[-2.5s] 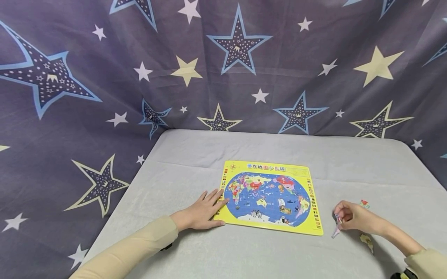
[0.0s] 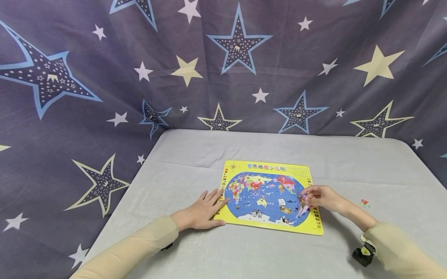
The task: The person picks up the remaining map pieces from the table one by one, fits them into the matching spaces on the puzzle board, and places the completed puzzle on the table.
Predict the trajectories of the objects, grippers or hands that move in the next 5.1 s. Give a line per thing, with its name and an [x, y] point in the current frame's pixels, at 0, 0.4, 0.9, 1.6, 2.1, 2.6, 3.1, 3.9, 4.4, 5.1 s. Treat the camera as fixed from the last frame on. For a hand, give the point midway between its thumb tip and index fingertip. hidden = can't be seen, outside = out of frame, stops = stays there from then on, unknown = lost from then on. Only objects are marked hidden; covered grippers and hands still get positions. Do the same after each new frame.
right hand: [297, 198] [295, 198] [294, 201] [294, 201] [294, 203] [294, 204] [303, 199] [328, 195] [343, 195] [354, 199]

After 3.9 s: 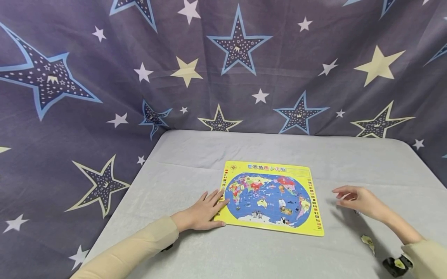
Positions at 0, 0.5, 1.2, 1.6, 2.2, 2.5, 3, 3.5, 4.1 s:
right hand: [329, 196] [344, 195] [354, 200] [357, 203] stops

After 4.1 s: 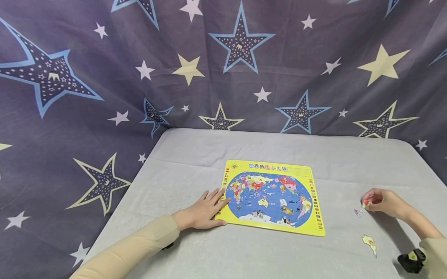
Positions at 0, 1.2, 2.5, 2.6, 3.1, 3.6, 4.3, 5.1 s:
red and green map puzzle piece: [366, 203] [329, 192] [280, 185] [276, 186] [256, 187] [248, 190] [238, 192] [237, 193]
right hand: [359, 204] [323, 190] [275, 183] [271, 184] [253, 186] [243, 188] [235, 190] [232, 192]

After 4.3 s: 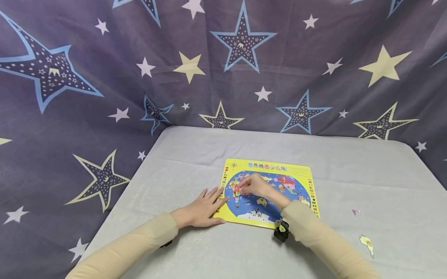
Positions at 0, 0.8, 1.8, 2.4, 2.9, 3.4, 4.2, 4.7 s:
right hand: [234, 189] [232, 190] [231, 194] [231, 193] [245, 190] [277, 188] [326, 193] [341, 201]

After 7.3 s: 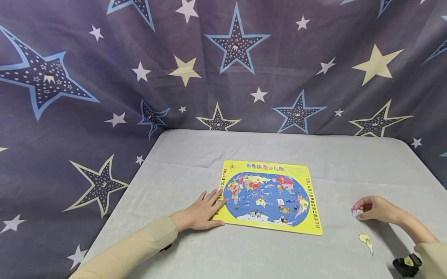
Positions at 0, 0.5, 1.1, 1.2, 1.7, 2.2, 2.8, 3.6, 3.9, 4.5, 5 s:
small purple and pink map puzzle piece: [357, 212] [355, 211] [351, 209] [349, 208] [341, 203] [320, 196] [294, 193] [267, 192] [257, 194] [245, 198] [239, 199]
right hand: [348, 214] [347, 213] [342, 210] [341, 209] [333, 202] [313, 194] [290, 190] [262, 190] [254, 191] [241, 195] [235, 196]

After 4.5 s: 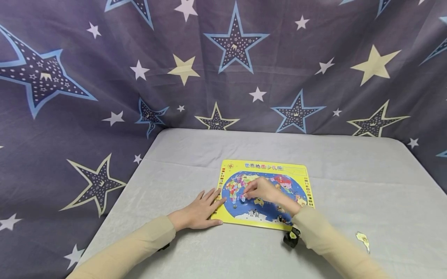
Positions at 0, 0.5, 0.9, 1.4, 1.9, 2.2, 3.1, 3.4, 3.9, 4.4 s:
small purple and pink map puzzle piece: [244, 198] [237, 198] [235, 199] stops
right hand: [239, 194] [233, 195] [231, 195] [229, 196] [229, 197] [229, 198] [229, 198] [233, 196] [244, 191] [260, 191]

